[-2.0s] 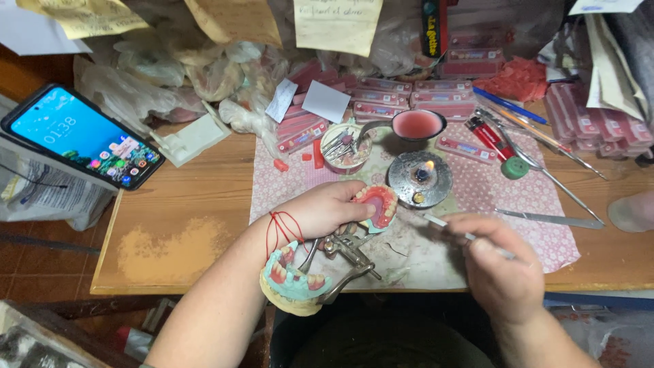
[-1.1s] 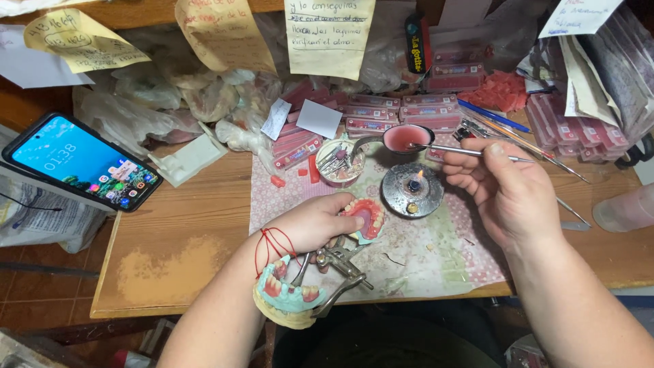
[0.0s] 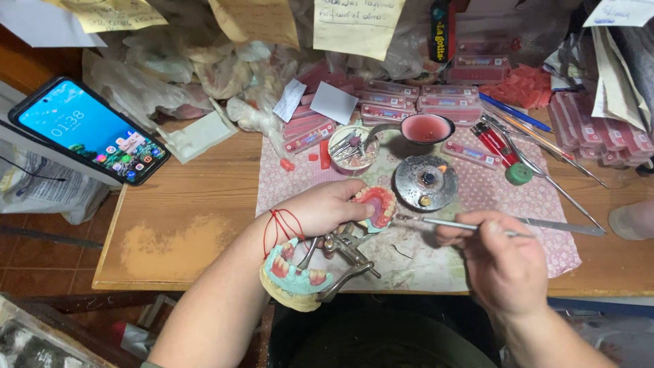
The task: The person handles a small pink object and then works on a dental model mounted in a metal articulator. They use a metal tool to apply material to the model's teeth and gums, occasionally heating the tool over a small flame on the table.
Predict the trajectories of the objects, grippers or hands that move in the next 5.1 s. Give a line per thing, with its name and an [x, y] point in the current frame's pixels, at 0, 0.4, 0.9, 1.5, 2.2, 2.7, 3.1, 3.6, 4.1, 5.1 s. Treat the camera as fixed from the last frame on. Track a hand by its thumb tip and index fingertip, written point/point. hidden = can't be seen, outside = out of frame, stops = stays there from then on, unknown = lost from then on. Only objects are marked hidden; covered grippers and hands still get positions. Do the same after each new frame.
metal wax spatula: [462, 226] [444, 245] [442, 256] [447, 263] [447, 264] [449, 264] [439, 266] [478, 235] [511, 157] [433, 269]
left hand: [372, 210]/[358, 213] [373, 209]/[356, 214] [373, 209]/[357, 212] [376, 209]/[366, 211] [376, 210]/[367, 212] [376, 209]/[365, 213] [375, 210]/[367, 213] [379, 210]/[373, 211] [379, 209]/[372, 212] [378, 212]/[367, 213]
right hand: [487, 226]/[462, 218] [456, 256]/[438, 240] [448, 270]/[432, 255] [453, 277]/[434, 262] [454, 276]/[436, 261] [461, 278]/[438, 257] [445, 281]/[426, 257] [479, 240]/[457, 220] [516, 159]/[501, 149] [428, 277]/[417, 259]

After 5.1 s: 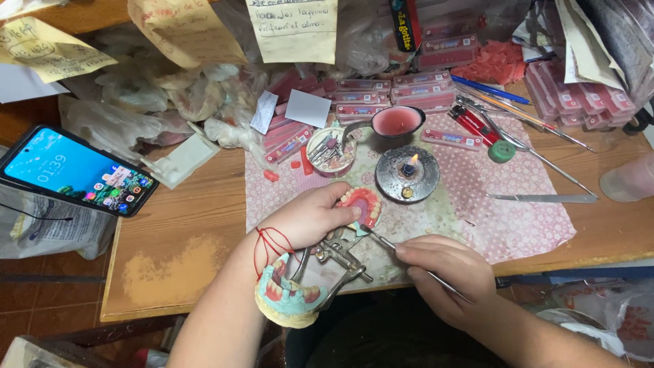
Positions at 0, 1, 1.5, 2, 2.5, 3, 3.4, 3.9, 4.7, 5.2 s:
metal wax spatula: [417, 263] [427, 265] [430, 261] [476, 207] [485, 136] [494, 136] [513, 168] [473, 180] [480, 185] [480, 185]
right hand: [414, 271]/[400, 254] [424, 270]/[408, 253] [427, 265]/[413, 252] [477, 211]/[465, 197] [479, 134]/[472, 130] [487, 135]/[480, 129] [511, 200]/[490, 142] [480, 183]/[472, 178] [435, 240]/[431, 235] [463, 226]/[467, 226]

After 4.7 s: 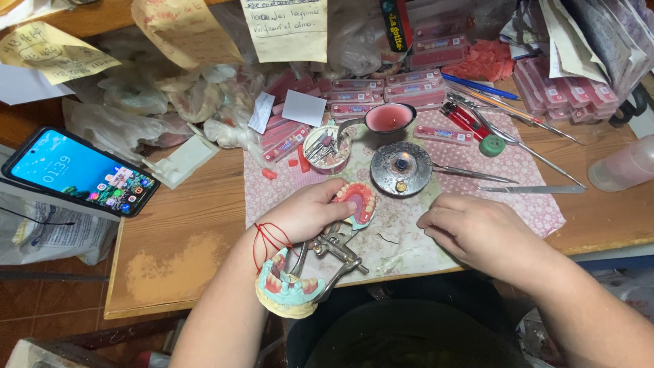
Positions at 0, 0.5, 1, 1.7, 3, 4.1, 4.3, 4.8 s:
dental models in metal articulator: [323, 248] [325, 254] [348, 242] stops
left hand: [356, 205]/[350, 209] [354, 209]/[343, 211] [333, 195]/[326, 179] [320, 202]/[306, 179] [321, 208]/[307, 185] [323, 209]/[308, 185] stops
right hand: [428, 231]/[424, 227] [455, 218]/[459, 217] [468, 194]/[466, 186] [349, 200]/[350, 191] [358, 202]/[349, 190] [351, 198]/[347, 195] stops

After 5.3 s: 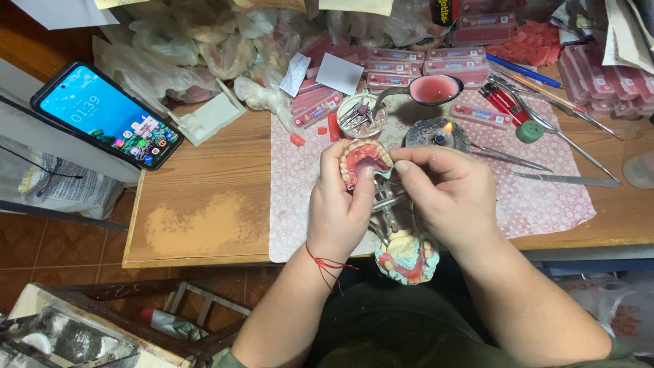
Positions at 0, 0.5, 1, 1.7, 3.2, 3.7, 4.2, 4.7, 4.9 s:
dental models in metal articulator: [386, 211] [384, 209] [384, 210] [384, 211] [381, 212] [382, 213] [385, 210] [385, 207] [365, 201]
left hand: [366, 171]/[351, 145] [361, 170]/[348, 146] [361, 173]/[349, 147] [360, 174]/[349, 149] [359, 173]/[349, 147] [360, 175]/[349, 148] [361, 172]/[342, 143] [359, 167]/[345, 143] [337, 161]/[326, 141]
right hand: [402, 165]/[396, 158] [394, 163]/[391, 160] [396, 164]/[392, 165] [395, 166]/[392, 165] [381, 174]/[391, 166] [375, 169]/[391, 161] [484, 167]/[477, 161] [501, 187]/[497, 177] [526, 178]/[511, 190]

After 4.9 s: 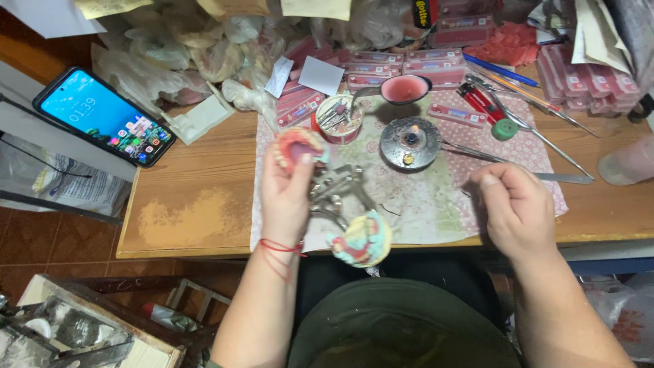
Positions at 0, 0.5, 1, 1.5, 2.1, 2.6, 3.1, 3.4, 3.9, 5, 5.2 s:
dental models in metal articulator: [335, 194] [287, 184] [295, 182] [292, 183] [295, 184] [302, 181] [297, 199] [311, 202] [342, 211] [344, 202] [340, 200]
left hand: [307, 156]/[298, 138] [254, 151]/[233, 132] [269, 150]/[249, 131] [266, 153]/[243, 133] [273, 151]/[255, 134] [293, 165]/[261, 125] [290, 168]/[269, 136] [300, 170]/[283, 141] [341, 193]/[349, 169] [344, 259]/[330, 176] [342, 254]/[324, 175]
right hand: [491, 173]/[479, 186] [414, 250]/[408, 220] [400, 263]/[411, 196] [477, 253]/[518, 196] outside [535, 323]/[530, 294] [339, 253]/[335, 203] [335, 255]/[335, 223] [347, 236]/[361, 218] [346, 222]/[356, 208] [347, 220]/[355, 205]

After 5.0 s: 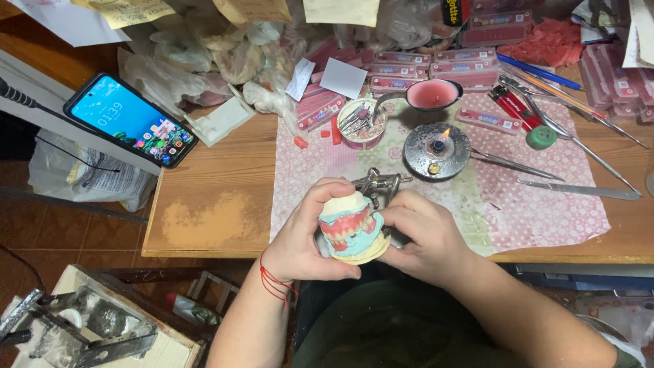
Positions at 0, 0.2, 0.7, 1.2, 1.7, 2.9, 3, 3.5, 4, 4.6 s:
dental models in metal articulator: [360, 218] [356, 215] [356, 213] [349, 214] [348, 215] [323, 210] [323, 209] [315, 208] [306, 208] [305, 208]
long thin metal carving tool: [599, 160] [599, 160] [599, 160] [599, 160] [599, 160] [580, 140] [594, 138] [439, 197] [388, 181] [391, 196]
left hand: [358, 276]/[346, 190] [357, 271]/[340, 189] [356, 266]/[345, 191] [347, 259]/[344, 195] [343, 260]/[344, 198] [317, 248]/[306, 187] [318, 248]/[308, 187] [325, 255]/[302, 186] [317, 247]/[302, 185] [315, 248]/[302, 184]
right hand: [362, 238]/[373, 223] [362, 235]/[371, 220] [364, 232]/[368, 216] [361, 242]/[359, 212] [381, 226]/[367, 217] [609, 168]/[626, 147] [608, 177]/[627, 153] [370, 210]/[375, 199] [332, 205]/[344, 189] [328, 210]/[340, 199]

